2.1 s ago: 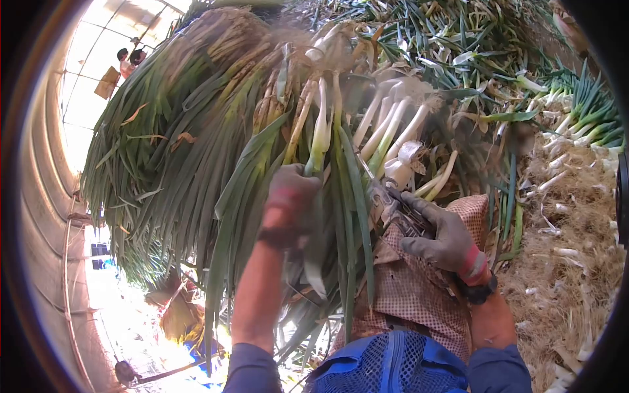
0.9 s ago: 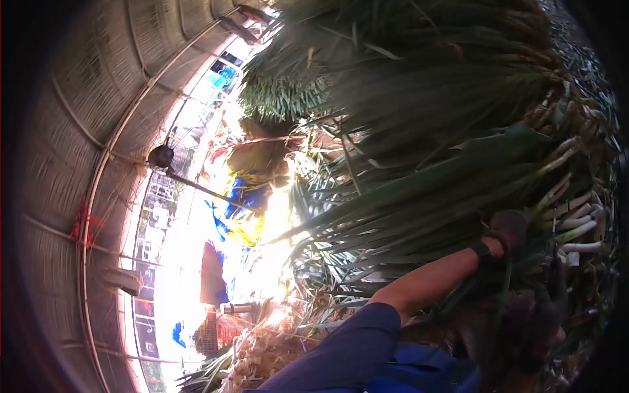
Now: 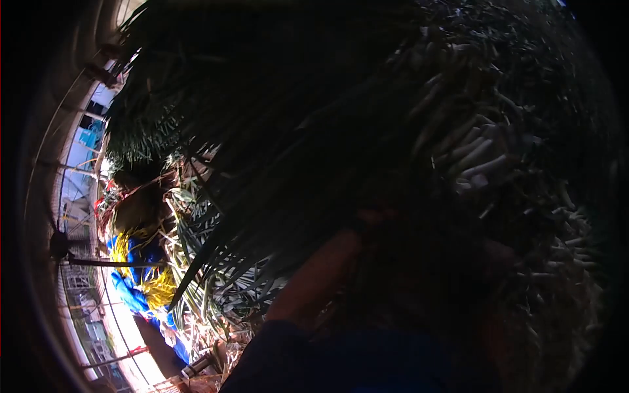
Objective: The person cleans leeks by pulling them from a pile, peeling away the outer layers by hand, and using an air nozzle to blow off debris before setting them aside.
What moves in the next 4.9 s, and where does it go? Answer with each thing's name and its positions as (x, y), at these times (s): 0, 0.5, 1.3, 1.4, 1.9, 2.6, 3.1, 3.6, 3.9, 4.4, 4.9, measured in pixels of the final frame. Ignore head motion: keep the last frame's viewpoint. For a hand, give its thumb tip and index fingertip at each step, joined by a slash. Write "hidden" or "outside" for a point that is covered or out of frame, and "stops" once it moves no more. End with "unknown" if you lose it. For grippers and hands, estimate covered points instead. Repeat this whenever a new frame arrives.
metal air nozzle with hose: (458, 194) (455, 187) (451, 196) (444, 227) (464, 198) (450, 120) (446, 138) (459, 208) (490, 202) (441, 153) (447, 124)
slender leek: (419, 160) (423, 163) (421, 182) (418, 185) (449, 264) (453, 257) stops
slender leek: (398, 125) (398, 125) (398, 125) (398, 125) (398, 125) (397, 132) (409, 136) (435, 192) (460, 245) (474, 238) (474, 238)
left hand: (424, 196)/(424, 189) (416, 179)/(407, 170) (414, 196)/(404, 187) (413, 197)/(403, 190) (425, 250)/(427, 237) (382, 156)/(378, 134) (388, 158)/(379, 140) (412, 217)/(402, 207) (449, 208)/(440, 195) (397, 147)/(391, 139) (396, 134)/(387, 124)
right hand: (437, 218)/(443, 187) (447, 202)/(456, 170) (446, 218)/(455, 184) (443, 253)/(453, 214) (451, 229)/(464, 190) (445, 140)/(451, 118) (443, 162)/(453, 134) (451, 233)/(465, 192) (478, 217)/(490, 188) (436, 177)/(443, 146) (444, 140)/(452, 119)

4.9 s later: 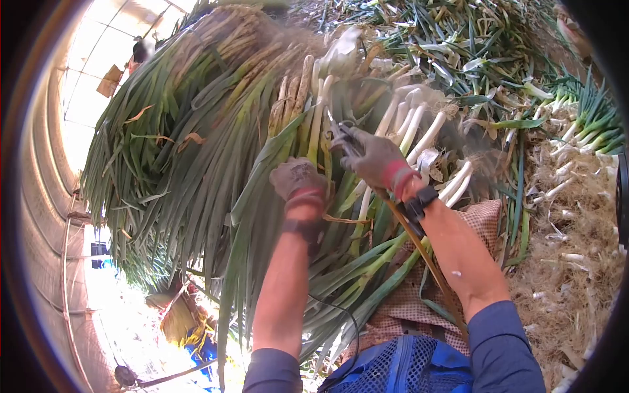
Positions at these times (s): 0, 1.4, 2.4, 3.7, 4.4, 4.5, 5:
metal air nozzle with hose: (344, 140) (424, 215) (410, 228) (417, 188) (425, 230) (432, 218) (413, 240)
long white-stemmed leek: (313, 152) (334, 206) (365, 196) (377, 176) (403, 193) (405, 200) (389, 216)
left hand: (314, 175)/(302, 171) (283, 89)/(286, 88) (365, 203)/(355, 196) (377, 188)/(370, 172) (395, 209)/(385, 199) (402, 219)/(388, 207) (369, 195)/(353, 187)
right hand: (346, 159)/(350, 129) (420, 250)/(423, 207) (405, 253)/(410, 212) (416, 205)/(422, 184) (425, 256)/(429, 212) (429, 246)/(437, 204) (413, 270)/(421, 227)

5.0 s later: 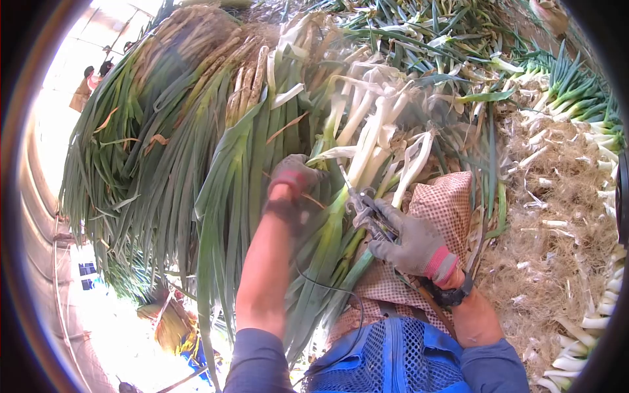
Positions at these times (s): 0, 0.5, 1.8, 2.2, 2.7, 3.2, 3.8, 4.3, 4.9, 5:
metal air nozzle with hose: (371, 214) (360, 232) (397, 229) (389, 227) (343, 203) (310, 197) (296, 207) (292, 207) (261, 117) (258, 119)
thin leek: hidden hidden hidden hidden (246, 151) (250, 146) (254, 161) stops
left hand: (327, 175)/(311, 169) (303, 110)/(301, 110) (332, 102)/(328, 105) (241, 140)/(233, 125) (338, 229)/(333, 216) (253, 165)/(242, 158) (255, 178)/(249, 172) (249, 177)/(245, 174) (256, 184)/(248, 177) (262, 184)/(251, 178)
right hand: (374, 246)/(379, 201) (375, 268)/(375, 218) (397, 268)/(407, 212) (393, 268)/(398, 208) (351, 247)/(349, 188) (329, 240)/(314, 184) (312, 240)/(301, 184) (307, 235)/(296, 182) (266, 140)/(266, 102) (267, 142)/(267, 105)

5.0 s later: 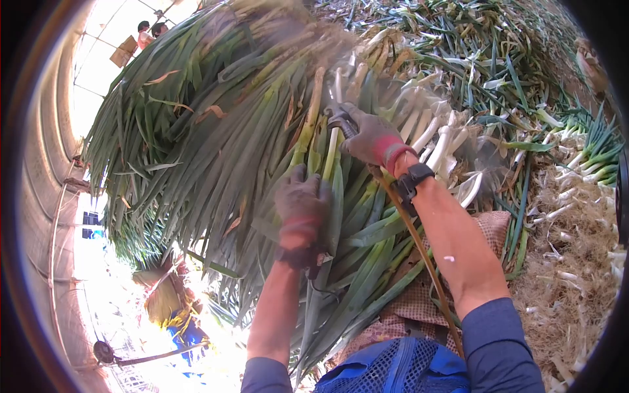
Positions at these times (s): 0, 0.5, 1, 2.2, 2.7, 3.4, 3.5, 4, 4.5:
metal air nozzle with hose: (342, 120) (376, 181) (436, 215) (413, 243) (397, 218) (407, 163) (414, 170) (439, 233) (449, 219)
thin leek: (329, 162) (344, 168) (400, 214) (380, 206) (380, 206) (380, 206) (380, 206) (390, 246) (434, 278)
thick leek: (339, 146) (339, 146) (339, 146) (339, 146) (363, 176) (367, 174) (368, 175) (379, 209) (430, 245)
left hand: (327, 185)/(315, 177) (339, 200)/(325, 194) (388, 230)/(377, 225) (283, 55)/(306, 61) (351, 182)/(349, 176) (367, 196)/(355, 187) (367, 197)/(355, 189) (380, 234)/(367, 215) (419, 252)/(409, 238)
right hand: (349, 146)/(351, 109) (385, 216)/(388, 160) (438, 251)/(444, 198) (410, 276)/(414, 222) (399, 252)/(402, 211) (408, 189)/(416, 154) (411, 195)/(419, 154) (429, 269)/(435, 213) (444, 255)/(448, 201)

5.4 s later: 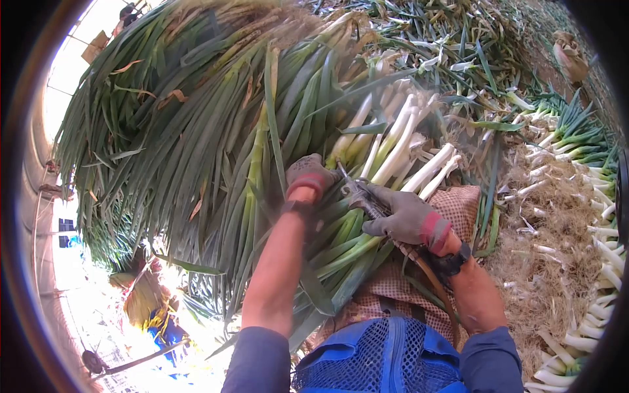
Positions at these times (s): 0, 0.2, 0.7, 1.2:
metal air nozzle with hose: (366, 199) (365, 203) (377, 158) (376, 183)
right hand: (367, 230)/(366, 187) (369, 234)/(371, 190) (370, 175)/(373, 149) (377, 213)/(372, 171)

